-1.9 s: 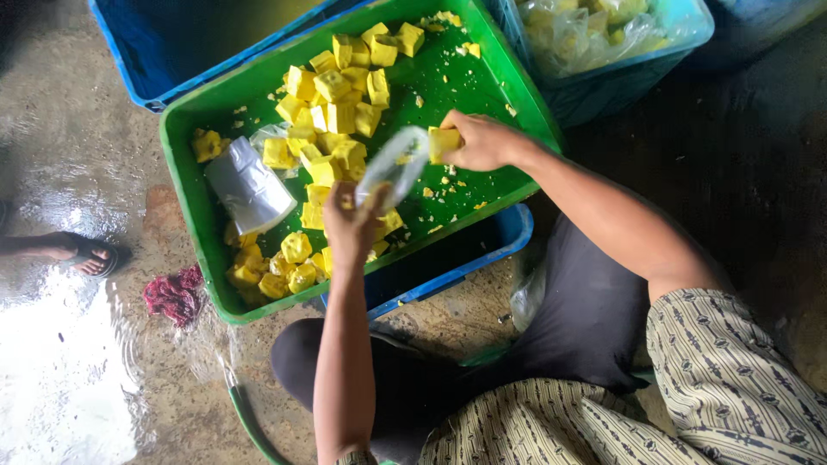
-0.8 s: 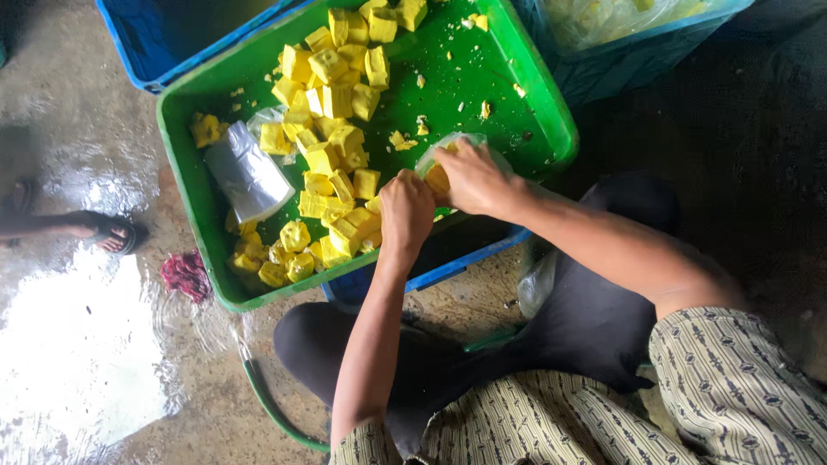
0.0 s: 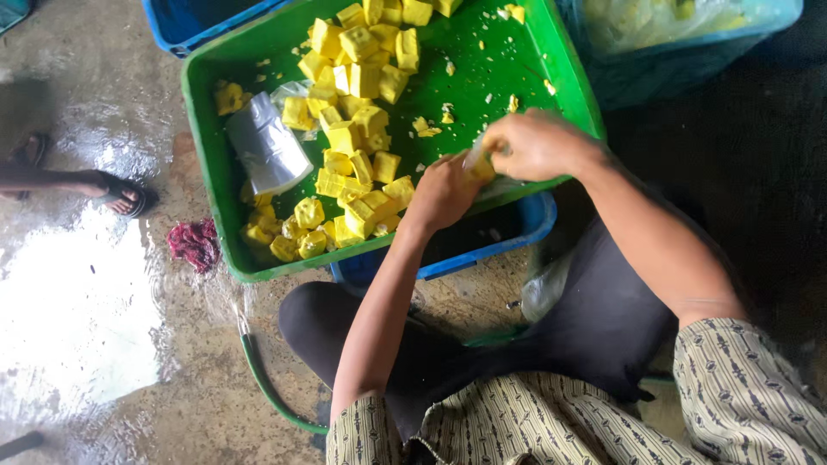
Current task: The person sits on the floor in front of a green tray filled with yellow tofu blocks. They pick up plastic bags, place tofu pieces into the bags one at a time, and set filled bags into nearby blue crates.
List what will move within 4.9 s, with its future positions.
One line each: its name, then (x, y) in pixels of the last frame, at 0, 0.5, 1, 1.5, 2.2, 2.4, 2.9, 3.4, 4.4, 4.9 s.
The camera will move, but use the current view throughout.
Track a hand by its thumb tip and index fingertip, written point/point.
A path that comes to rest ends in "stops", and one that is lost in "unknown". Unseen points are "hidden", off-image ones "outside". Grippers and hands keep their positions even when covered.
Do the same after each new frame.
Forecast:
clear plastic bag: (481, 165) (493, 147) (504, 131) (500, 117) (515, 99) (516, 98) (509, 109) (494, 145) (491, 156) (477, 155)
yellow tofu pieces: hidden (389, 140) (523, 113) (507, 116) (506, 108) (507, 109) hidden hidden hidden hidden
left hand: (482, 177)/(473, 155) (493, 161)/(483, 137) (493, 138)/(487, 108) (496, 121)/(489, 103) (515, 117)/(501, 96) (513, 109)/(501, 105) (507, 119)/(494, 117) (463, 151)/(467, 136) (459, 152)/(453, 130) (454, 149)/(452, 137)
right hand: (485, 165)/(469, 150) (392, 152)/(391, 127) (534, 95)/(514, 102) (511, 127)/(497, 105) (526, 79)/(528, 81) (528, 80)/(532, 61) (502, 109)/(513, 90) (511, 136)/(505, 112) (527, 141)/(520, 127) (487, 168)/(471, 120)

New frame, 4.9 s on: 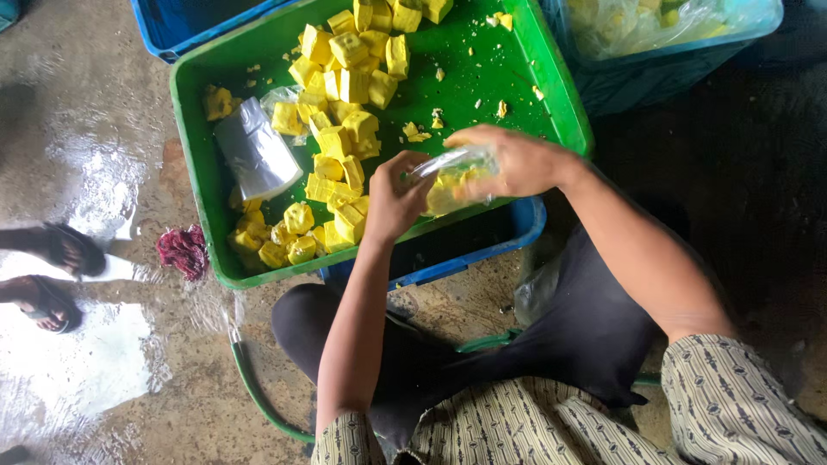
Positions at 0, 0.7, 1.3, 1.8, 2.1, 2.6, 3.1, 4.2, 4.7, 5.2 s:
clear plastic bag: (456, 181) (489, 125) (476, 132) (452, 160) (457, 167) (475, 160) (487, 165) (485, 167) (464, 145) (464, 120)
left hand: (433, 174)/(432, 161) (442, 152)/(444, 141) (441, 157)/(436, 145) (440, 170)/(444, 155) (437, 171)/(444, 162) (443, 166)/(449, 160) (445, 165)/(450, 169) (446, 164)/(451, 168) (446, 162)/(440, 151) (442, 137)/(447, 140)
right hand: (466, 195)/(450, 145) (484, 113)/(473, 123) (468, 179)/(456, 127) (454, 192)/(455, 152) (459, 204)/(451, 156) (509, 155)/(502, 122) (502, 166)/(493, 160) (485, 195)/(481, 151) (473, 172)/(467, 132) (471, 142)/(468, 104)

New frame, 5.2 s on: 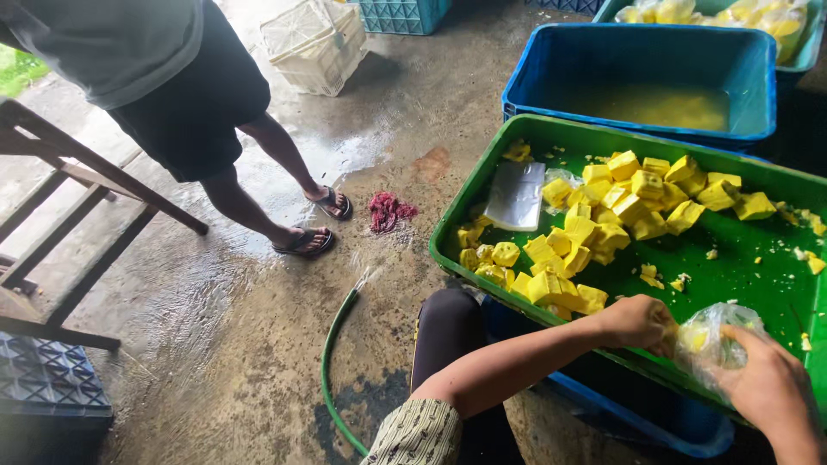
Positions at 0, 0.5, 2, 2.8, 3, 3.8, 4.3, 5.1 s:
clear plastic bag: (715, 341) (737, 423) (717, 398) (768, 392) (761, 400) (749, 405) (726, 405) (685, 398)
yellow tofu pieces: hidden hidden (624, 263) (620, 289) (644, 294) (629, 312) (720, 324) (672, 400)
left hand: (681, 336)/(682, 342) (705, 402)/(699, 376) (708, 401)/(723, 384) (713, 400)/(727, 388) (716, 403)/(718, 382) (715, 409)/(721, 370) (678, 404)/(689, 371) (667, 377)/(671, 364)
right hand: (702, 363)/(727, 330) (777, 432)/(773, 415) (613, 283)/(623, 259) (612, 306)/(616, 276) (629, 312)/(640, 288) (616, 333)/(632, 291) (692, 341)/(718, 300) (667, 417)/(687, 393)

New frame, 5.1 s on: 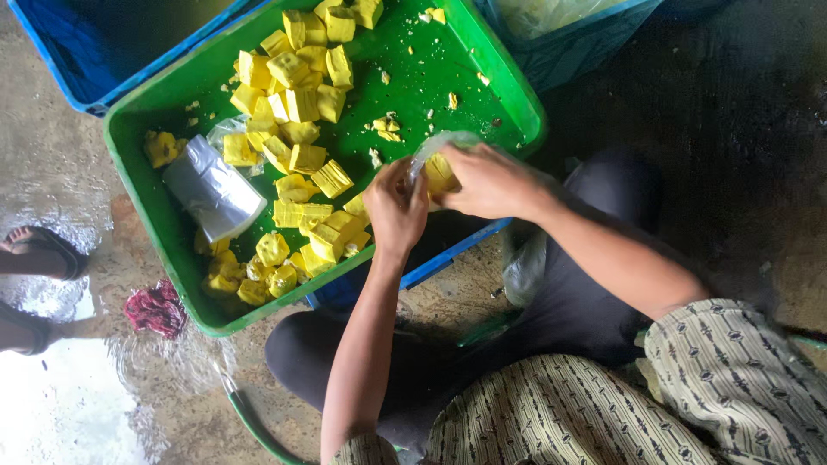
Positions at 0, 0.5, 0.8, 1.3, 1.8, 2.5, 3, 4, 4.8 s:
clear plastic bag: (442, 165) (460, 164) (455, 156) (451, 167) (455, 166) (454, 160) (467, 163) (455, 147) (471, 139)
yellow tofu pieces: (439, 174) (456, 163) (455, 156) (451, 161) hidden hidden hidden hidden hidden
yellow tofu pieces: hidden hidden (341, 63) (323, 84) (484, 137) (456, 155) hidden hidden hidden
yellow tofu pieces: hidden hidden hidden hidden hidden hidden hidden (322, 103) (318, 67)
left hand: (419, 166)/(413, 154) (457, 178)/(449, 167) (457, 174)/(444, 167) (455, 174)/(440, 168) (458, 165)/(432, 149) (439, 154)/(439, 147) (470, 164)/(460, 152) (462, 162)/(450, 158) (470, 157)/(457, 137)
right hand: (448, 189)/(441, 160) (354, 57)/(330, 38) (341, 79)/(323, 43) (319, 109)/(302, 58) (497, 128)/(464, 114) (477, 148)/(474, 129) (497, 133)/(489, 119) (309, 113)/(318, 87) (305, 84)/(285, 64)

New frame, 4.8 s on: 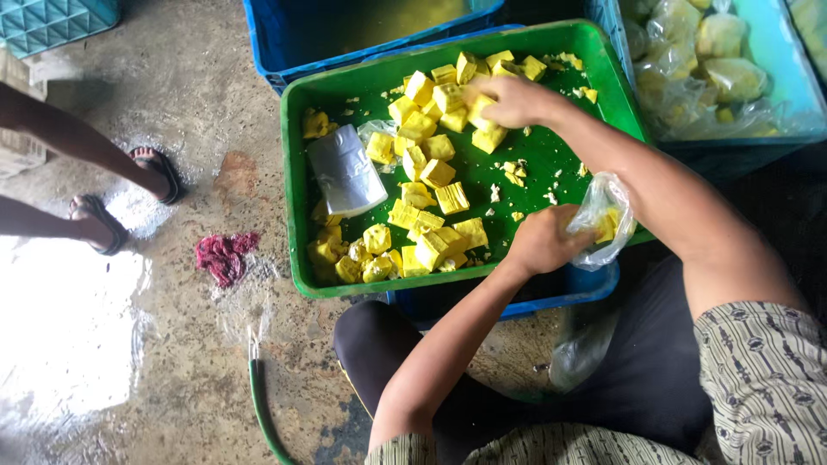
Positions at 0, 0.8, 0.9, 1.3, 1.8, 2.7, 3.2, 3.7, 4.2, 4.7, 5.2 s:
clear plastic bag: (602, 222) (583, 189) (584, 184) (591, 183) (606, 189) (613, 200) (748, 67) hidden hidden hidden hidden
clear plastic bag: hidden hidden hidden hidden hidden hidden hidden (362, 161) (351, 156) (419, 113) (512, 113)
yellow tofu pieces: (482, 111) (605, 165) (598, 171) (600, 176) (601, 194) hidden hidden hidden hidden hidden hidden
left hand: (596, 239)/(585, 215) (569, 170)/(562, 162) (567, 169)/(559, 161) (579, 196)/(568, 168) (592, 201)/(583, 172) (517, 225)/(511, 189) (359, 188)/(355, 179) (358, 162)/(333, 144) (331, 119)/(324, 138) (350, 148)/(347, 132) (502, 160)/(490, 158)
right hand: (465, 121)/(453, 99) (596, 172)/(586, 157) (586, 183)/(581, 162) (581, 184)/(586, 161) (597, 210)/(606, 184) (659, 155)/(652, 150) (766, 30)/(773, 33) (664, 33)/(674, 31) (365, 177)/(362, 130) (489, 66)/(483, 70) (513, 157)/(522, 152)

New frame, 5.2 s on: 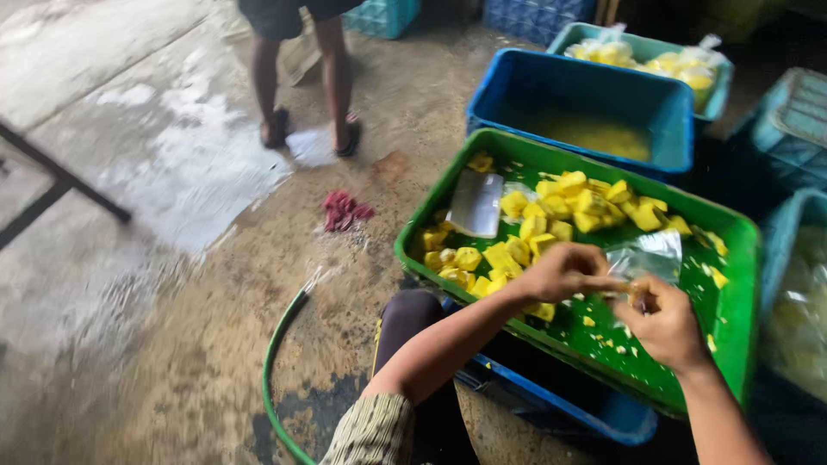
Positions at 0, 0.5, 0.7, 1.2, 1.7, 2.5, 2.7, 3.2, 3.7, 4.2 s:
clear plastic bag: (643, 261) (598, 283) (572, 295) (580, 303) (585, 310) (607, 291) (582, 289) (550, 263) (521, 238) (499, 210)
left hand: (607, 292)/(597, 283) (560, 294)/(568, 271) (554, 268)/(558, 246) (565, 291)/(575, 259) (560, 291)/(575, 267) (571, 286)/(579, 263) (551, 269)/(548, 244) (502, 256)/(505, 236) (487, 239)/(486, 225) (483, 217)/(478, 210)
right hand: (619, 300)/(631, 301) (624, 288)/(633, 277) (572, 330)/(579, 291) (589, 328)/(599, 279) (605, 326)/(606, 289) (641, 308)/(654, 270) (619, 297)/(629, 272) (584, 268)/(586, 251) (551, 288)/(564, 291) (523, 272)/(537, 245)

